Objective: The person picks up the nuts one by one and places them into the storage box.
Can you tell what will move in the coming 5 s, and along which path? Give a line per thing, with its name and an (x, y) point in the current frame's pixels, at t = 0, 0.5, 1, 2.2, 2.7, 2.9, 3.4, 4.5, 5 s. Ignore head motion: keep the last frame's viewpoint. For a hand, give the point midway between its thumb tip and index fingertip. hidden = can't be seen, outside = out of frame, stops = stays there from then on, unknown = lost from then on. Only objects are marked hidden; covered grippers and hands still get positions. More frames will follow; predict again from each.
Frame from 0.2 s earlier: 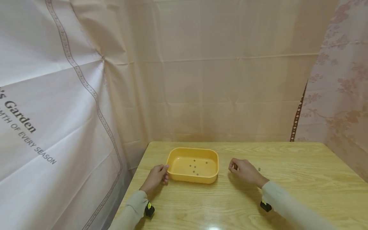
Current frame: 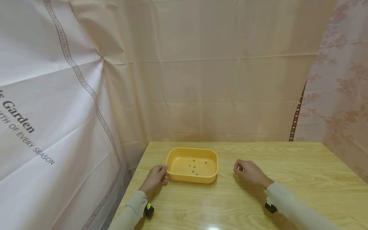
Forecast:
right hand: (235, 170) (246, 173) (255, 176) (259, 172) stops

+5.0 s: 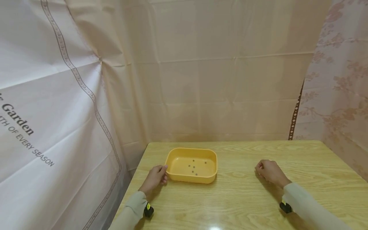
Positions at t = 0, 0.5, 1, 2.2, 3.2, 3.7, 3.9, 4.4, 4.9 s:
small metal nut: (256, 168) (253, 167) (249, 165) (236, 162) (229, 162) (223, 163) (222, 163) (218, 163) (213, 163)
right hand: (257, 169) (254, 167) (249, 166) (237, 162) (230, 162) (224, 163) (223, 163) (219, 164) (214, 164)

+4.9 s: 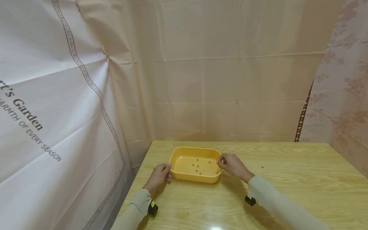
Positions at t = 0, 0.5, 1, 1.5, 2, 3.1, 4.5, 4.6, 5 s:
small metal nut: (217, 163) (212, 163) (210, 163) (212, 165) hidden hidden (213, 175) stops
right hand: (219, 164) (213, 164) (211, 165) (213, 166) (213, 166) (233, 165) (264, 168) stops

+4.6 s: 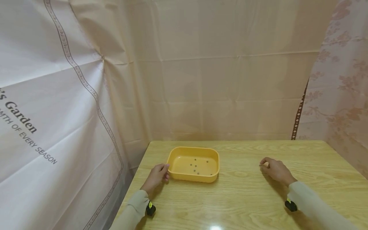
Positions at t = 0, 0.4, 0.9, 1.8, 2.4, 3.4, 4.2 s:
small metal nut: (260, 165) (260, 165) (260, 165) (262, 166) (261, 168) (254, 164) (248, 162)
right hand: (261, 167) (259, 168) (262, 167) (264, 167) (263, 168) (255, 164) (248, 163)

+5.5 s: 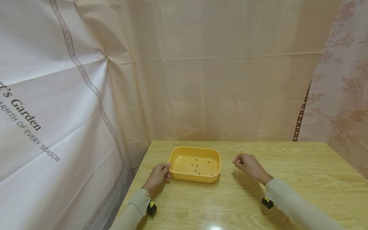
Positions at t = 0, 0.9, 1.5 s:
small metal nut: (233, 162) (224, 165) (220, 167)
right hand: (235, 162) (225, 166) (220, 168)

